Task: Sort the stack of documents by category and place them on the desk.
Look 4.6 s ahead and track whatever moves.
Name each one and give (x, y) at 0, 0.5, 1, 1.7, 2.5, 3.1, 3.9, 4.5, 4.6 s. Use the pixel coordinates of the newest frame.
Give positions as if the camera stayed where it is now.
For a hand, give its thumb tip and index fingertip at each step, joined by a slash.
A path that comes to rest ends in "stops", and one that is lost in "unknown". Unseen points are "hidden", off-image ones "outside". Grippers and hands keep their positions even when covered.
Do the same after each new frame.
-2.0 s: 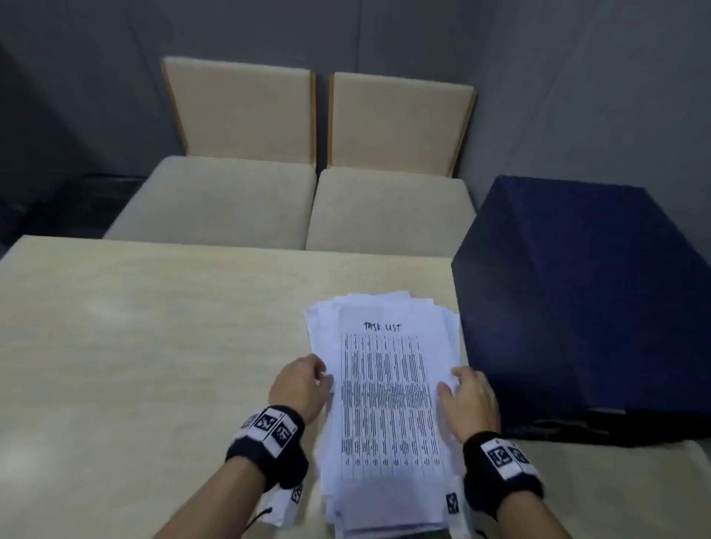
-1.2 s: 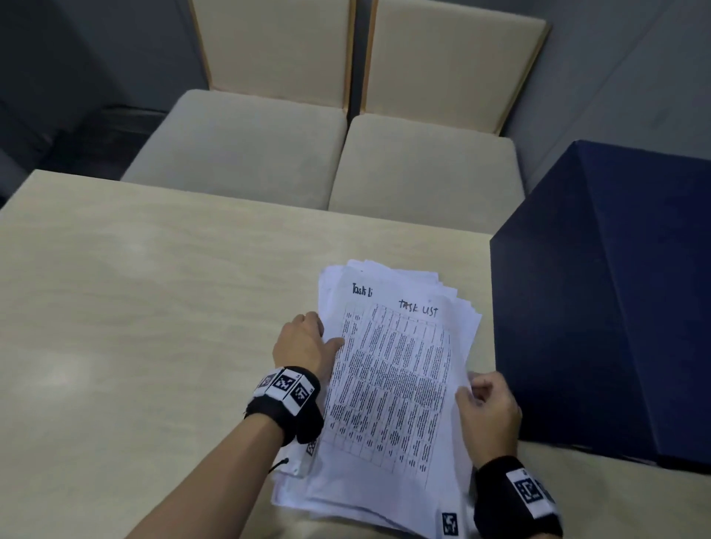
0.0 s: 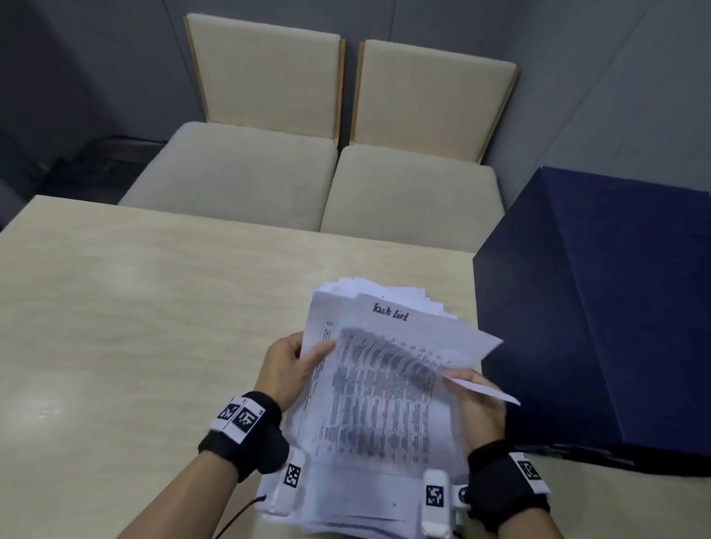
papers headed TASK LIST: (378, 400) (380, 412) (380, 425) (371, 412) (380, 404) (382, 401) (381, 405) (376, 410) (375, 412)
left hand: (335, 342)/(332, 355) (321, 335)/(333, 338) (339, 354)/(308, 345) (320, 363)/(343, 360) (317, 317)/(305, 336) (325, 350)/(346, 345) (331, 329)/(329, 344) (311, 330)/(300, 350) (311, 327)/(294, 352)
right hand: (437, 380)/(442, 380) (442, 382)/(438, 379) (456, 414)/(458, 392) (440, 379)/(441, 377) (445, 387)/(443, 378) (435, 377)/(435, 373) (451, 366)/(437, 351) (451, 395)/(453, 391) (451, 390)/(449, 386)

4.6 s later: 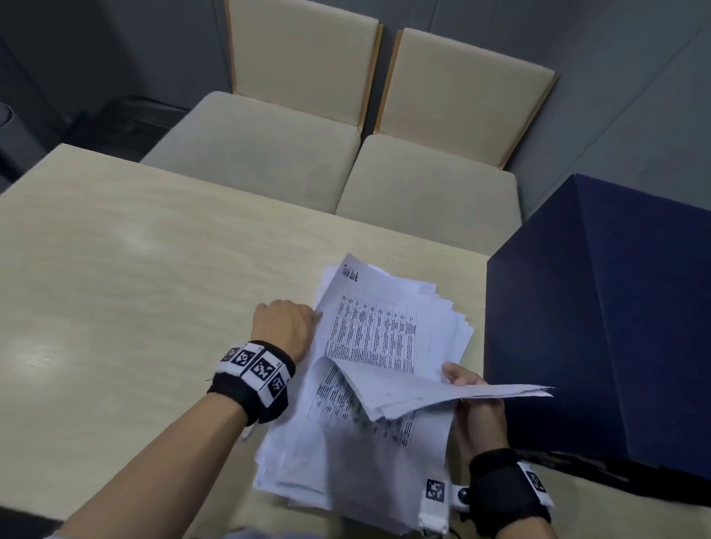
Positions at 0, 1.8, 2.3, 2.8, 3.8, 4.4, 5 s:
papers headed TASK LIST: (374, 398) hidden hidden (456, 228) (226, 261) (80, 211) (73, 194)

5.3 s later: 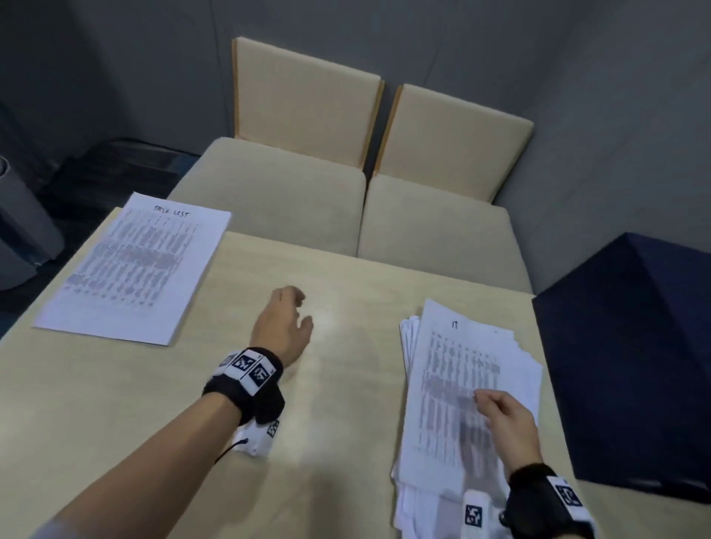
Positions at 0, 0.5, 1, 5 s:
papers headed IT: (461, 400) (461, 400) (472, 423) (522, 444)
left hand: (307, 317)/(303, 301) (437, 383)/(424, 373) (425, 404)/(435, 395) (455, 395)/(476, 405)
right hand: (481, 399)/(474, 398) (506, 414)/(517, 408) (521, 404)/(518, 391) unknown

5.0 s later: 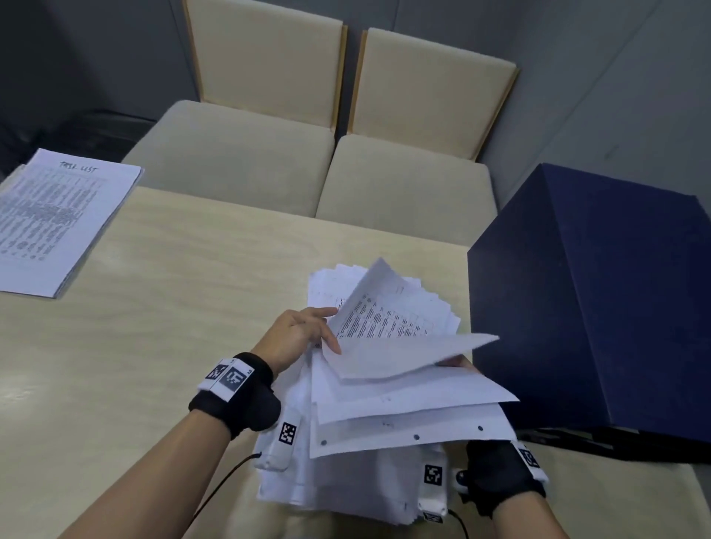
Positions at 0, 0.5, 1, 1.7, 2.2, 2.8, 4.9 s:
papers headed IT: (389, 389) (409, 413) (390, 371) (385, 382) (398, 412) (428, 248) outside
left hand: (314, 338)/(338, 349) (346, 336)/(331, 329) (340, 323)/(334, 314) (312, 315)/(333, 324) (311, 340)/(301, 342) (357, 253)/(355, 257) outside

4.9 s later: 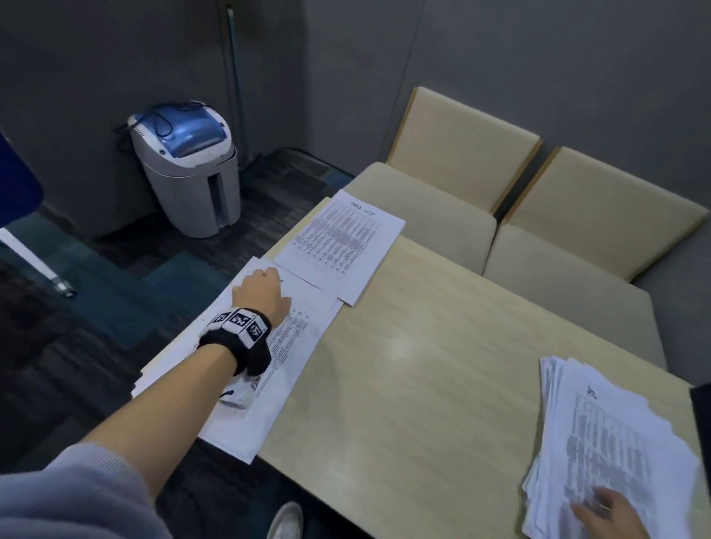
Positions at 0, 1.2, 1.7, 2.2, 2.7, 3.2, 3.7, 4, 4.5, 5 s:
papers headed IT: (244, 356) (454, 332) stops
papers headed HR: (611, 461) (611, 461) (645, 519) (637, 523) (661, 505) (669, 496) (661, 516) (656, 530) (657, 516) (656, 523)
left hand: (287, 295)/(273, 281) (567, 423)/(558, 412) (580, 398)/(586, 401) (567, 428)/(557, 426) (626, 433)/(614, 429) (556, 393)/(562, 394) (588, 403)/(594, 415) (561, 426)/(555, 429) (574, 439)/(548, 419) (565, 419)/(557, 411)
right hand: (574, 519)/(591, 504) (696, 497)/outside outside outside outside outside outside outside outside outside

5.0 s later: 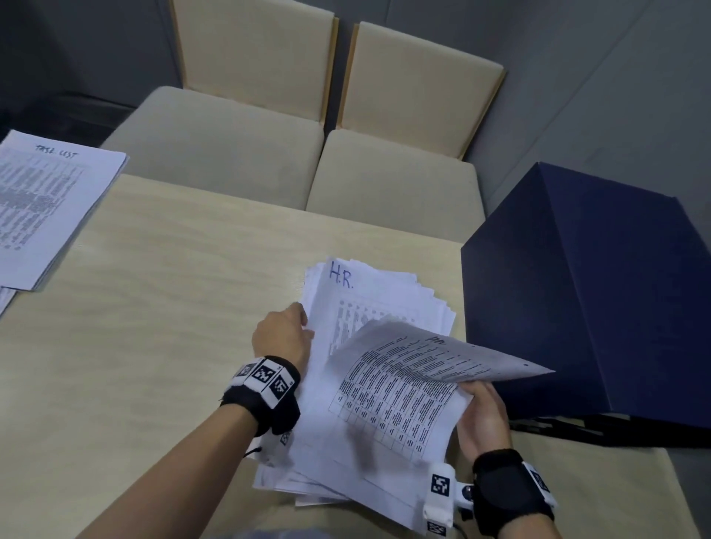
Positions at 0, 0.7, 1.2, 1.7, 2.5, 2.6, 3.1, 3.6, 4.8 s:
papers headed HR: (391, 395) (378, 393) (379, 389) (381, 398) (374, 389) (378, 386) (384, 382) (392, 390) (414, 263)
left hand: (310, 328)/(301, 323) (310, 337)/(296, 331) (280, 303)/(283, 312) (315, 340)/(293, 329) (309, 342)/(328, 339) (306, 335)/(303, 329) (319, 334)/(332, 334) (322, 344)/(313, 345) (355, 257)/(357, 236)
right hand: (458, 387)/(459, 378) (449, 386)/(453, 374) (450, 383)/(449, 369) (447, 383)/(449, 362) (437, 360)/(438, 358) (437, 360)/(442, 360) (449, 381)/(452, 363) (448, 384)/(457, 384) (457, 273)/(456, 258)

